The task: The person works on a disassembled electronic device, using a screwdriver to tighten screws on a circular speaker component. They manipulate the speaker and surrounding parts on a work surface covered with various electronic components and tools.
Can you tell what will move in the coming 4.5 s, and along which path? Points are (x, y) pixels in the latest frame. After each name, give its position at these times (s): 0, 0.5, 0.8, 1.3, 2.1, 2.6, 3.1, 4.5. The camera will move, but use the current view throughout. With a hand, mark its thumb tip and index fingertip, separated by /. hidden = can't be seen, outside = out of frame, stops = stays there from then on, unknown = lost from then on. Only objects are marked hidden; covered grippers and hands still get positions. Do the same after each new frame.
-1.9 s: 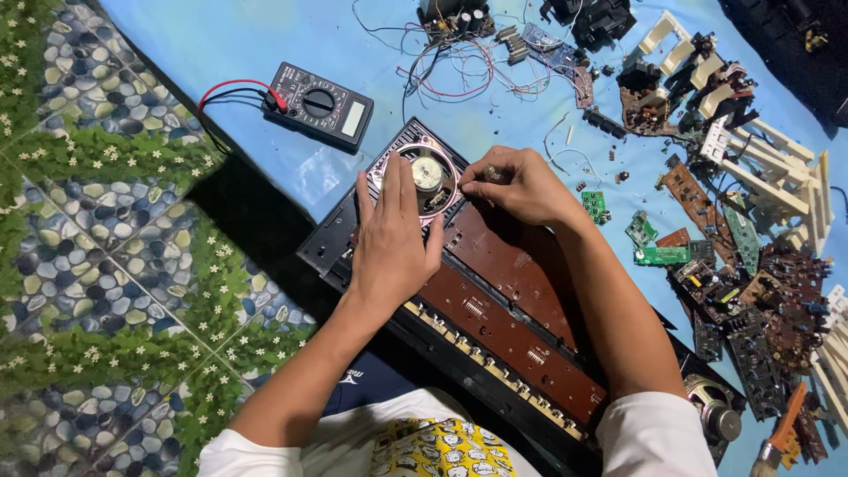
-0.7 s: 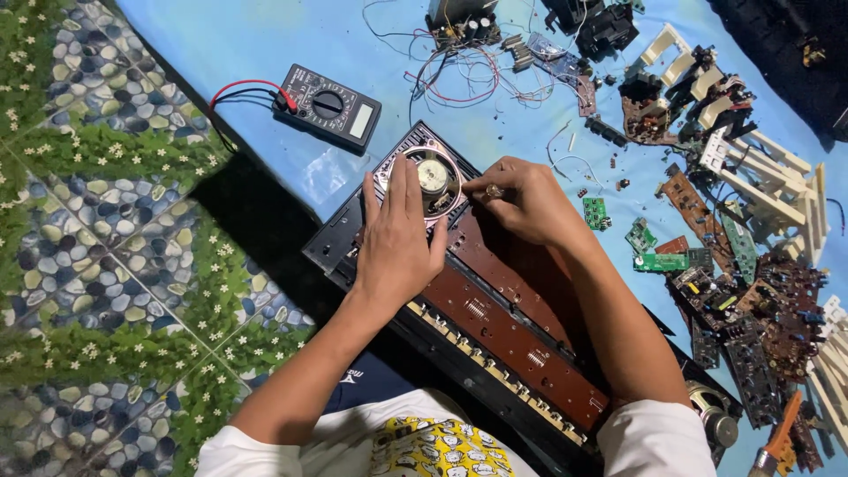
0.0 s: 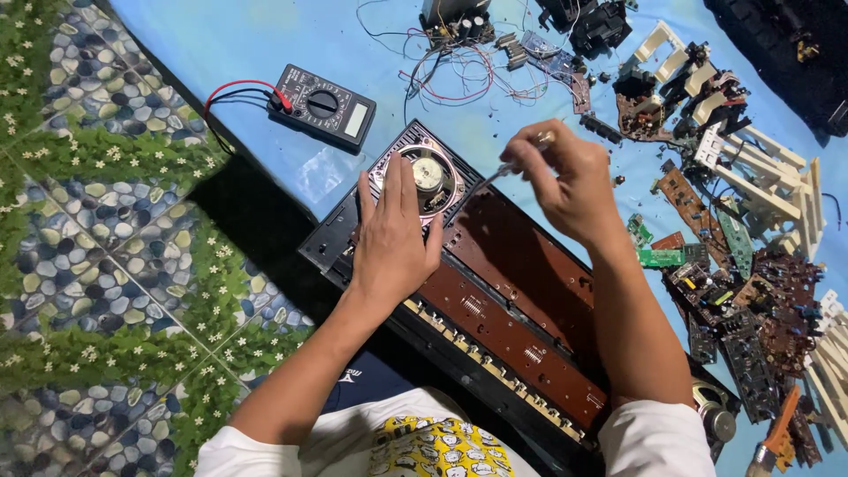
small metal screwdriver: (513, 163) (501, 160) (501, 159) (502, 160) (505, 165) (500, 163) (492, 152) (499, 153)
left hand: (438, 213)/(408, 161) (438, 214)/(408, 162) (437, 214)/(408, 162) (438, 215)/(408, 163) (439, 213)/(409, 161) (439, 213)/(408, 162) (440, 217)/(405, 165) (455, 219)/(458, 196)
right hand: (513, 142)/(509, 145) (497, 143)/(498, 144) (496, 143)/(498, 146) (497, 146)/(499, 148) (500, 159)/(505, 151) (495, 151)/(500, 122) (482, 155)/(487, 101) (487, 153)/(491, 98)

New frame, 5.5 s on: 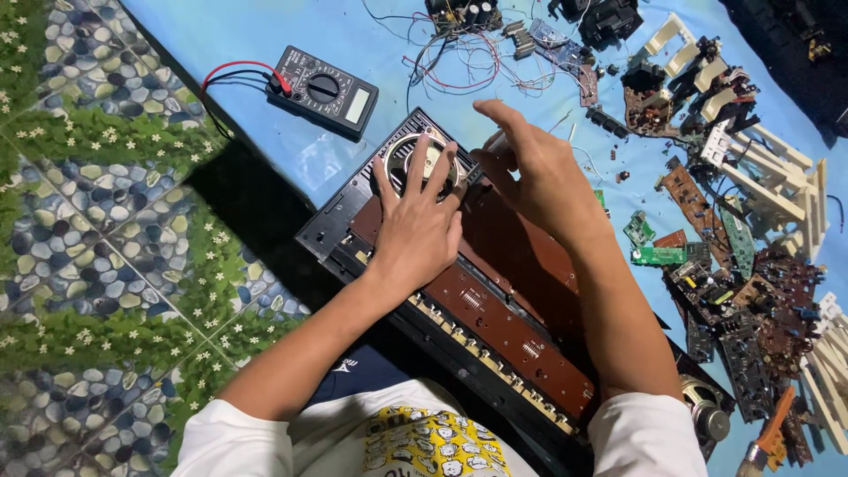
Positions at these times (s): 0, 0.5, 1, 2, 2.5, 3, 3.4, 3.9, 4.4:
left hand: (456, 215)/(457, 206) (455, 216)/(457, 206) (457, 216)/(454, 210) (446, 252)/(431, 205) (437, 263)/(432, 217) (439, 258)/(434, 221) stops

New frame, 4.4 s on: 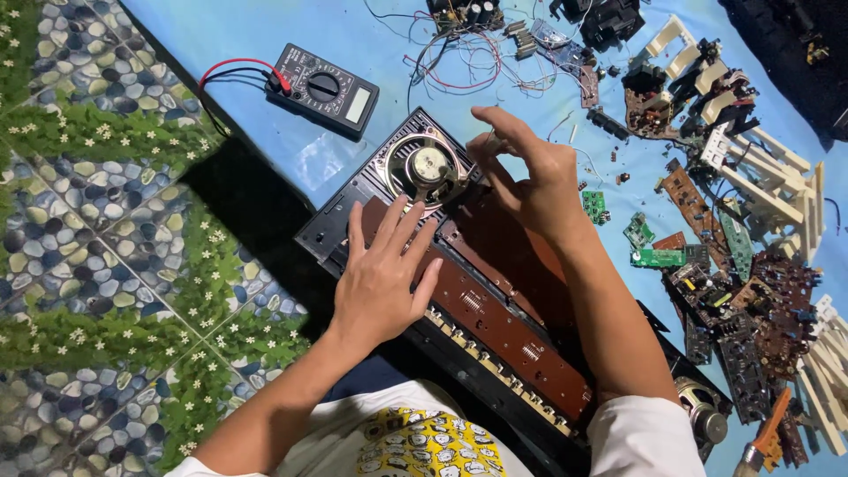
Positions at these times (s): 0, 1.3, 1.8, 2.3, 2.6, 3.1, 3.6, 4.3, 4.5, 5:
small metal screwdriver: (488, 150) (502, 145) (524, 116) (532, 119) (533, 120) (501, 114) (408, 139) (408, 129) (405, 127) (401, 135)
left hand: (440, 258)/(435, 220) (440, 258)/(433, 219) (441, 257)/(435, 216) (408, 251)/(411, 215) (395, 240)/(370, 187) (401, 234)/(375, 185) stops
right hand: (481, 146)/(472, 109) (492, 135)/(497, 94) (514, 127)/(509, 108) (523, 129)/(518, 124) (525, 132)/(520, 127) (488, 132)/(478, 118) (410, 160)/(399, 148) (394, 154)/(402, 140) (393, 156)/(397, 144) (391, 158)/(391, 145)

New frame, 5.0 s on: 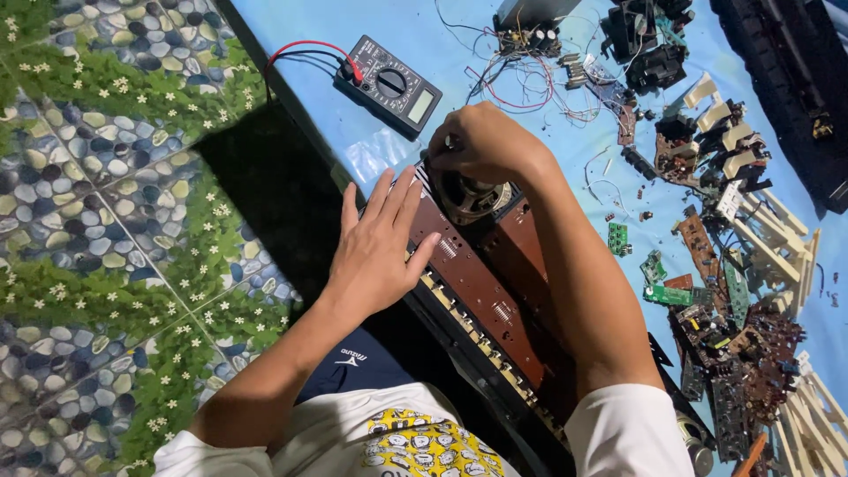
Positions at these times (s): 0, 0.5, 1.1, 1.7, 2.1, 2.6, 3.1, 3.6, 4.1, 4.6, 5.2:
small metal screwdriver: (447, 143) (453, 140) (449, 132) (462, 129) (469, 127) (472, 128) (545, 99) (491, 134) (480, 140) (484, 135) (485, 125)
left hand: (438, 236)/(419, 184) (438, 237)/(418, 184) (434, 237)/(413, 180) (437, 241)/(415, 186) (447, 225)/(426, 166) (446, 224)/(421, 168) (447, 222)/(422, 165) (443, 222)/(420, 165) (443, 222)/(419, 167) stops
right hand: (434, 163)/(434, 151) (439, 165)/(436, 153) (440, 165)/(446, 141) (444, 167)/(456, 145) (441, 165)/(464, 145) (437, 168)/(465, 140) (533, 78)/(527, 76) (477, 125)/(480, 131) (465, 129)/(469, 132) (466, 121)/(470, 129) (468, 112)/(473, 118)

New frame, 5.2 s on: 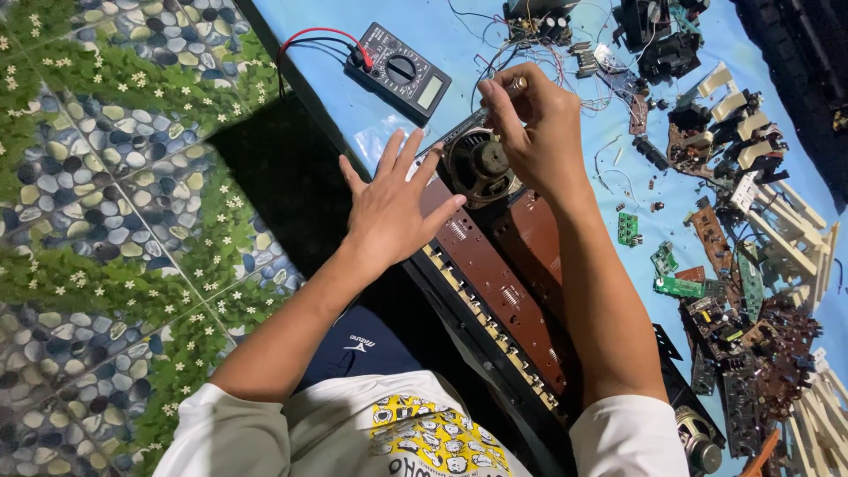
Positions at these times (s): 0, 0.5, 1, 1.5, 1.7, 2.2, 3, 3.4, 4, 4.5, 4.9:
small metal screwdriver: (501, 99) (482, 111) (479, 117) (486, 118) (479, 112) (474, 116) (489, 126) (491, 128) (488, 134) stops
right hand: (485, 86)/(489, 94) (461, 108)/(468, 86) (453, 113)/(478, 106) (464, 111)/(475, 101) (459, 107)/(480, 97) (459, 126)/(457, 87) (453, 114)/(457, 47) (455, 111)/(460, 44) (461, 118)/(465, 43) (460, 126)/(459, 51) (462, 120)/(456, 62)

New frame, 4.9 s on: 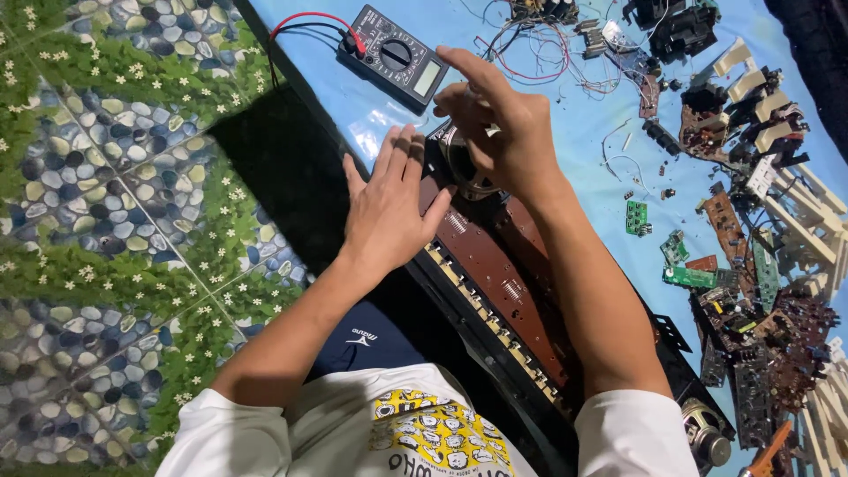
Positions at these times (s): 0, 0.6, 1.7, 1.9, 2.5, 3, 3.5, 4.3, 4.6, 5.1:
small metal screwdriver: (482, 129) (482, 114) (605, 99) (587, 102) (576, 103) (542, 133) (487, 195) (485, 198) (487, 190) (484, 209)
right hand: (456, 110)/(446, 50) (453, 92)/(462, 32) (594, 111)/(594, 101) (579, 119)/(579, 99) (567, 110)/(575, 107) (530, 135)/(535, 134) (478, 208)/(482, 194) (488, 212)/(475, 197) stops

